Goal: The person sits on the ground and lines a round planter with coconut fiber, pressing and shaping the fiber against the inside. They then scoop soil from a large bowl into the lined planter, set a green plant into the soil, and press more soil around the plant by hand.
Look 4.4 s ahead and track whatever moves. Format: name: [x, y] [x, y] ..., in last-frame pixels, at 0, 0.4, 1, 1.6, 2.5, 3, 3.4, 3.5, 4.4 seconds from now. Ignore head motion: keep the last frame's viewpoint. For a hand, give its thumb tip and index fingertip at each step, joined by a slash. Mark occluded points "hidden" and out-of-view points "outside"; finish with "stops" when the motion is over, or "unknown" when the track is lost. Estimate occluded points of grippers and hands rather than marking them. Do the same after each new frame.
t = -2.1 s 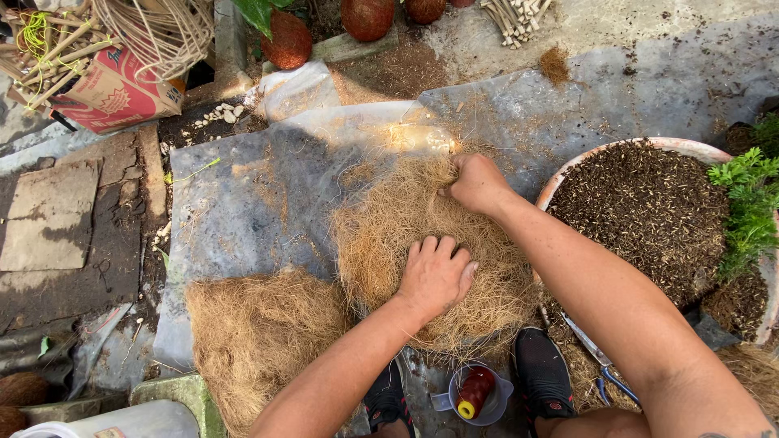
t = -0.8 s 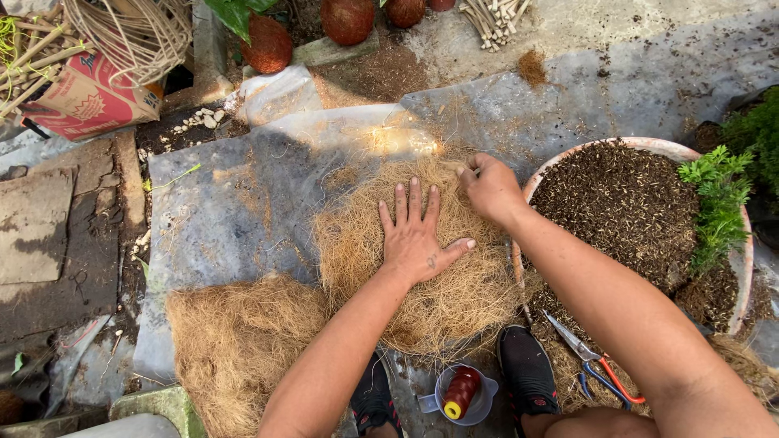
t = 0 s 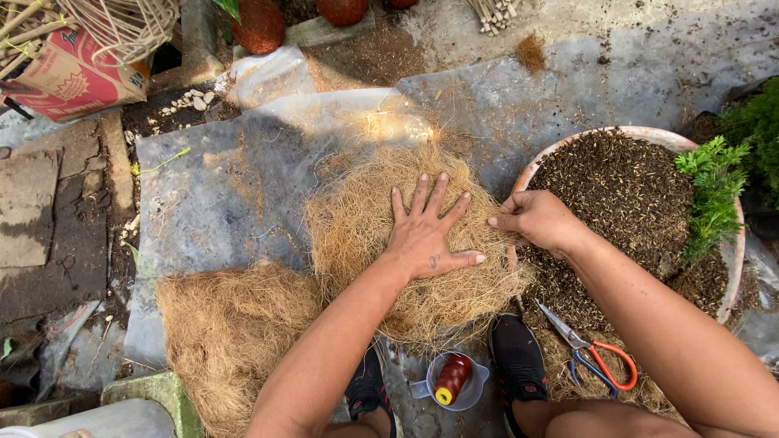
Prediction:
round mat of coconut fiber: [411, 243] [410, 245] [414, 242] [420, 240] [423, 243] [428, 235] stops
left hand: [483, 263]/[467, 196] [480, 260]/[452, 185] [443, 275]/[420, 199] [408, 315]/[389, 234] [407, 285]/[389, 205] [185, 258]/[154, 239] [276, 382]/[237, 401] [274, 373]/[235, 384] [198, 358]/[179, 362]
right hand: [491, 223]/[500, 224] [490, 224]/[512, 209] [439, 256]/[435, 200] [436, 307]/[415, 228] [444, 309]/[418, 232] [484, 262]/[467, 192] unknown

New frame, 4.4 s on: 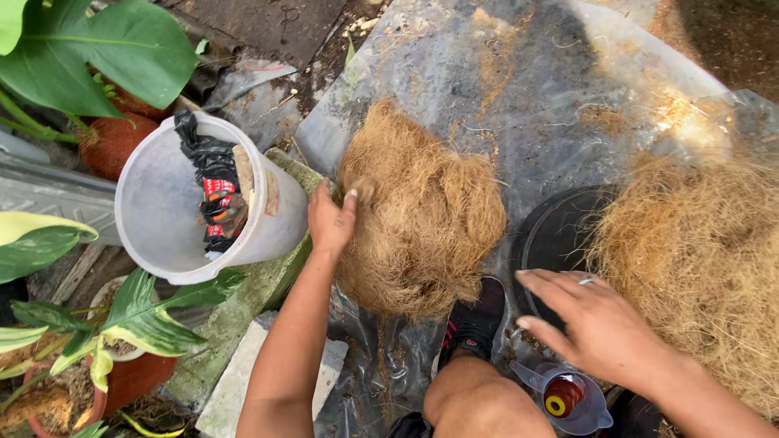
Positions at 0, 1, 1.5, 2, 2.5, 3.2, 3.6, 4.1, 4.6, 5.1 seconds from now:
round mat of coconut fiber: [700, 268] [700, 268] [700, 268] [700, 268] [700, 268] [700, 268] [700, 268] [700, 268] [685, 273] [732, 273]
small tuft of coconut fiber: hidden hidden [476, 221] [467, 212] [635, 152] [734, 217] [733, 247] [680, 238] hidden hidden
left hand: [354, 188]/[333, 177] [456, 211]/[447, 218] [451, 245]/[454, 194] [443, 246]/[444, 206] [473, 237]/[472, 200] [700, 158]/[669, 145] [704, 221]/[685, 222] [636, 217]/[634, 193] [616, 211]/[617, 187] [653, 280]/[684, 226]
right hand: [525, 324]/[520, 269] [463, 274]/[490, 242] [474, 230]/[473, 218] [470, 224]/[475, 209] [699, 141]/[679, 127] outside/[778, 219] outside [717, 247]/[740, 236] [608, 272]/[652, 218] outside

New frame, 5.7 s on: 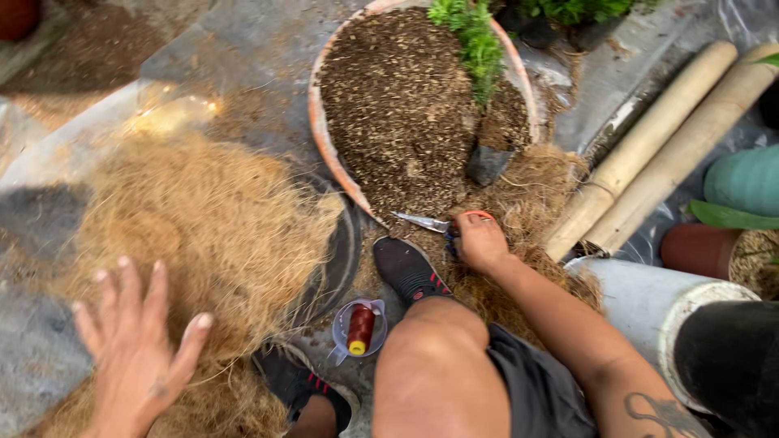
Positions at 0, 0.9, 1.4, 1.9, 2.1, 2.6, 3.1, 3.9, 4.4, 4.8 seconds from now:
small black nursery bag with soil: [492, 153] [492, 153] [492, 153] [491, 150] [494, 130] [513, 112] stops
coarse clump of coconut fiber: [542, 180] [541, 164] [558, 171] [558, 171] [558, 171] [558, 171] [539, 174] [597, 174] [624, 179] [634, 160]
left hand: [201, 315]/[150, 262] [105, 363]/[62, 349] [133, 338]/[99, 320] [152, 343]/[115, 323] [155, 344]/[116, 321] [162, 342]/[122, 318] [164, 329]/[122, 302] [168, 329]/[128, 302] [179, 328]/[139, 296] [154, 307]/[116, 282]
right hand: [454, 238]/[454, 215] [522, 171]/[557, 137] [537, 201]/[563, 172] [469, 170]/[510, 136] [480, 157]/[509, 117] [513, 141]/[536, 93] [519, 191]/[541, 175] [606, 158]/[619, 137] [637, 154]/[643, 141] unknown

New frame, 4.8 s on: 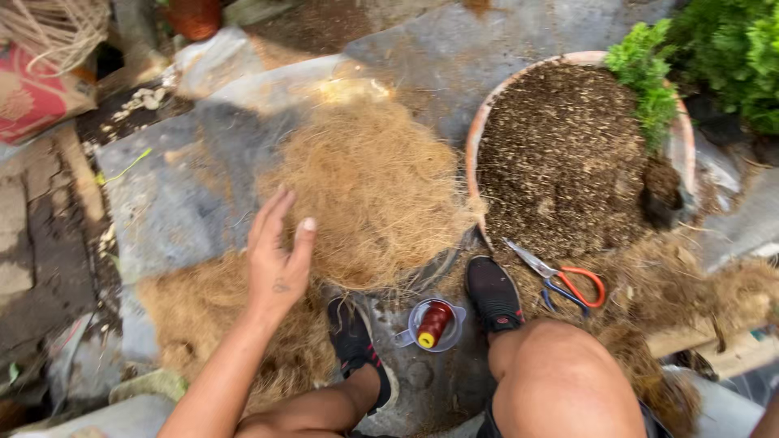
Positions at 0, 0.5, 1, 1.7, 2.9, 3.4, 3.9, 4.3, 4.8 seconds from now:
coarse clump of coconut fiber: outside outside [707, 93] [570, 106] [449, 149] [386, 159] [356, 106] [338, 184] [333, 205]
thin dry twig: hidden hidden hidden hidden [483, 97] [512, 109] hidden hidden hidden
left hand: [309, 226]/[291, 195] [316, 225]/[306, 195] [488, 89]/[481, 97] [468, 127]/[488, 115] [407, 147]/[408, 140] [403, 158]/[355, 164] [358, 95]/[344, 114] [352, 162]/[328, 170] [360, 213]/[355, 200]

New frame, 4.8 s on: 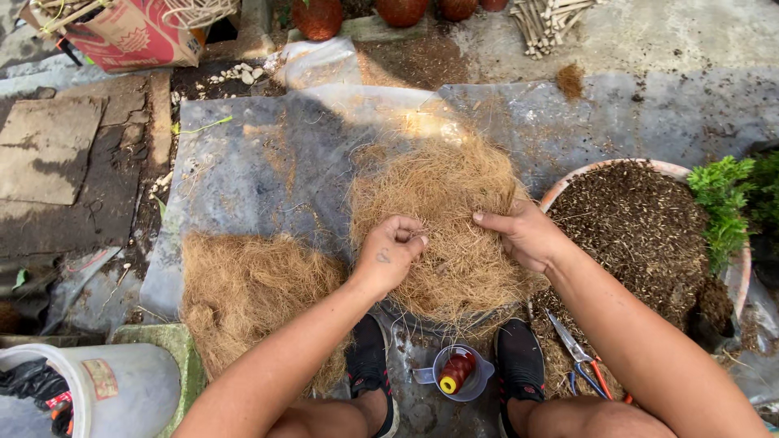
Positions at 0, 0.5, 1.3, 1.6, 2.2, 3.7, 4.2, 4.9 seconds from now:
brown strip of coconut husk: hidden hidden [507, 220] [680, 154] hidden hidden hidden hidden
left hand: [424, 240]/[419, 226] [473, 274]/[461, 224] [475, 289]/[453, 234] [478, 290]/[456, 232] [509, 296]/[491, 233] [426, 269]/[431, 258] [433, 244]/[436, 225] [392, 230]/[397, 208]
right hand: [479, 217]/[479, 201] [493, 234]/[489, 201] [513, 213]/[507, 221] [665, 158]/[661, 158] [492, 194]/[488, 178] [468, 311]/[454, 270] [475, 227]/[496, 187] [484, 222]/[485, 203]

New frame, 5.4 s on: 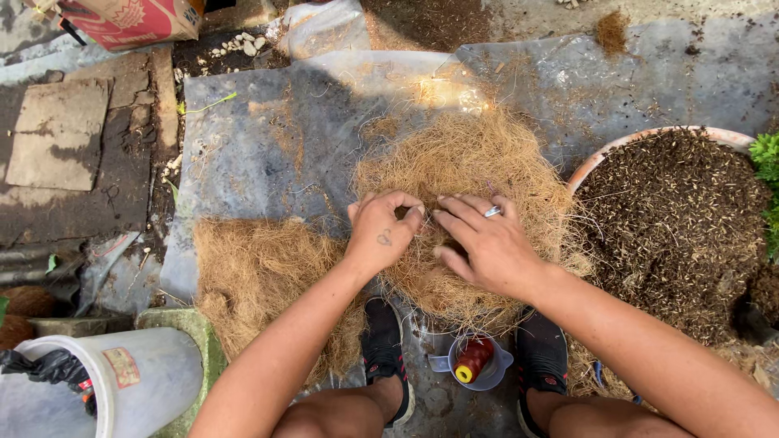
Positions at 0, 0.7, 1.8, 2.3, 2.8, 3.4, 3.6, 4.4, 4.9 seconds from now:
left hand: [418, 213]/[419, 211] [365, 163]/[367, 162] [222, 345]/[219, 366] outside [456, 245]/[452, 230] [455, 215]/[443, 193] [465, 235]/[455, 184] [475, 246]/[460, 186] [437, 251]/[419, 199]
right hand: [445, 253]/[442, 209] [462, 240]/[464, 200] unknown

